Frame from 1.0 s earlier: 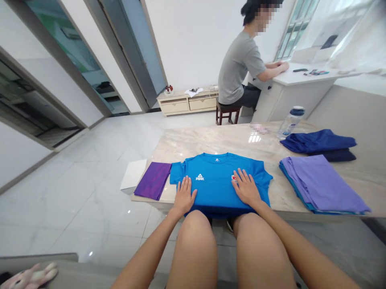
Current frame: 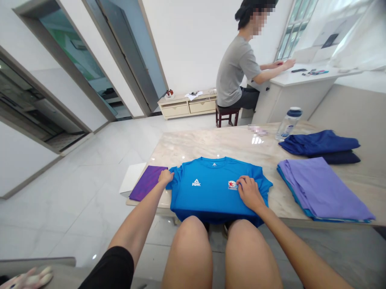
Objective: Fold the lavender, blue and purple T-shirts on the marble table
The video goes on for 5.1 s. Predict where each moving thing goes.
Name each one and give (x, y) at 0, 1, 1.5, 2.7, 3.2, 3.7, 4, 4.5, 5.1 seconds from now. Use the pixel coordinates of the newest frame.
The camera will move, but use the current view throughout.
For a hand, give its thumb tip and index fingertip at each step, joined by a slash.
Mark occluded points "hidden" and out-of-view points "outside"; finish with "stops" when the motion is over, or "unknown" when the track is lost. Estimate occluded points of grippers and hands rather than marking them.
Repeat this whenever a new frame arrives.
left hand: (177, 169)/(173, 170) (198, 168)/(192, 164) (195, 183)/(198, 174) (196, 182)/(198, 174) (196, 182)/(198, 175) (196, 182)/(198, 175) (196, 182)/(198, 175) (196, 182)/(198, 175) (189, 163)/(185, 162)
right hand: (240, 184)/(237, 184) (240, 183)/(237, 183) (240, 182)/(237, 183) (280, 191)/(281, 192) (282, 182)/(282, 187) (277, 176)/(275, 178) (259, 168)/(261, 167) (251, 180)/(247, 179) (244, 170)/(248, 164)

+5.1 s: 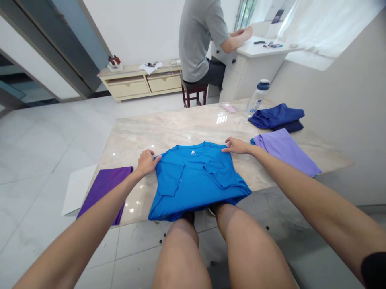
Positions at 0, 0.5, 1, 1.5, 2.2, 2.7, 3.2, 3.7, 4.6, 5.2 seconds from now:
bright blue T-shirt: (197, 179) (196, 177) (190, 159) (194, 175) (192, 176) (192, 176) (194, 177) (193, 179) (192, 177) (177, 183)
left hand: (160, 156)/(155, 155) (161, 158)/(157, 156) (146, 107)/(139, 114) (143, 166)/(144, 169) (155, 199)/(160, 193) (147, 206)/(158, 203) (170, 199)/(175, 199) (232, 177)/(232, 179) (239, 176)/(233, 173) (176, 184)/(175, 194)
right hand: (222, 152)/(224, 145) (220, 144)/(221, 141) (212, 99)/(215, 100) (239, 159)/(238, 160) (227, 188)/(222, 188) (237, 194)/(231, 195) (247, 180)/(243, 181) (259, 128)/(253, 131) (230, 153)/(233, 162) (180, 150)/(182, 153)

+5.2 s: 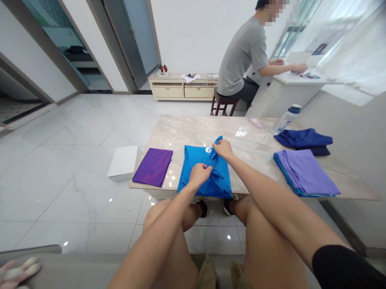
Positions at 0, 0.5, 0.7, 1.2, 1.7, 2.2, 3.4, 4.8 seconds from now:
bright blue T-shirt: (206, 170) (203, 173) (202, 173) (200, 170) (200, 173) (200, 174) (199, 172) (226, 153)
left hand: (210, 168)/(209, 175) (186, 180)/(186, 183) (183, 177)/(184, 183) (179, 173)/(179, 172) (185, 160)/(184, 164) (187, 172)/(181, 175) (186, 162)/(181, 170) (209, 138)/(198, 140)
right hand: (214, 146)/(215, 148) (189, 152)/(189, 155) (191, 149)/(191, 152) (189, 187)/(186, 184) (215, 162)/(216, 162) (216, 171)/(219, 173) (211, 166)/(215, 170) (244, 138)/(245, 143)

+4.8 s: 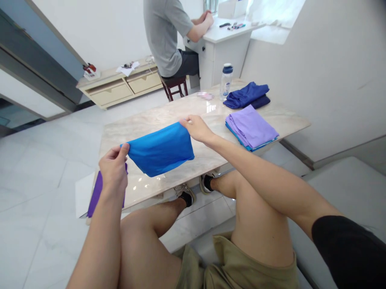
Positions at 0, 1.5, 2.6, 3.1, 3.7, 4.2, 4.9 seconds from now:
bright blue T-shirt: (162, 149) (173, 169) (177, 168) (176, 169) (178, 171) (174, 167) (242, 141)
left hand: (131, 143)/(127, 147) (143, 160)/(141, 156) (151, 184)/(154, 185) (145, 182)/(148, 183) (144, 172)/(144, 176) (134, 167)/(137, 171) (151, 157)/(152, 161)
right hand: (176, 124)/(179, 129) (188, 147)/(189, 146) (199, 174)/(199, 175) (189, 171)/(191, 173) (190, 164)/(195, 164) (175, 160)/(183, 164) (266, 125)/(290, 132)

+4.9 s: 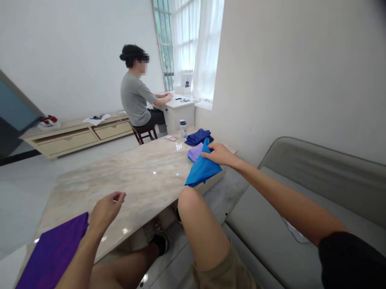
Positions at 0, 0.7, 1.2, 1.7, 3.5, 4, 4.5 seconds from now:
bright blue T-shirt: (203, 168) (219, 144) (203, 154) stops
purple patterned T-shirt: (54, 253) (54, 253) (54, 253) (54, 253) (57, 251) (40, 246) (66, 216)
left hand: (125, 192)/(125, 198) (146, 176)/(145, 180) (152, 176)/(150, 180) (138, 190)/(138, 193) (61, 258)/(70, 257) outside outside
right hand: (202, 153)/(212, 155) (226, 130)/(226, 133) (208, 158)/(208, 159) (210, 178)/(213, 181) unknown

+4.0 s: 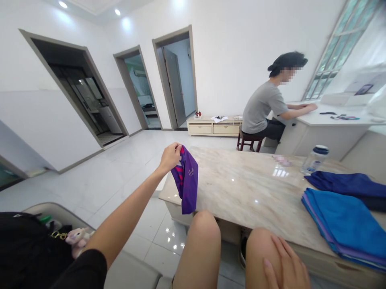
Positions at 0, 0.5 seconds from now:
purple patterned T-shirt: (187, 178) (208, 172)
left hand: (180, 146)/(182, 150) (211, 116)/(209, 125)

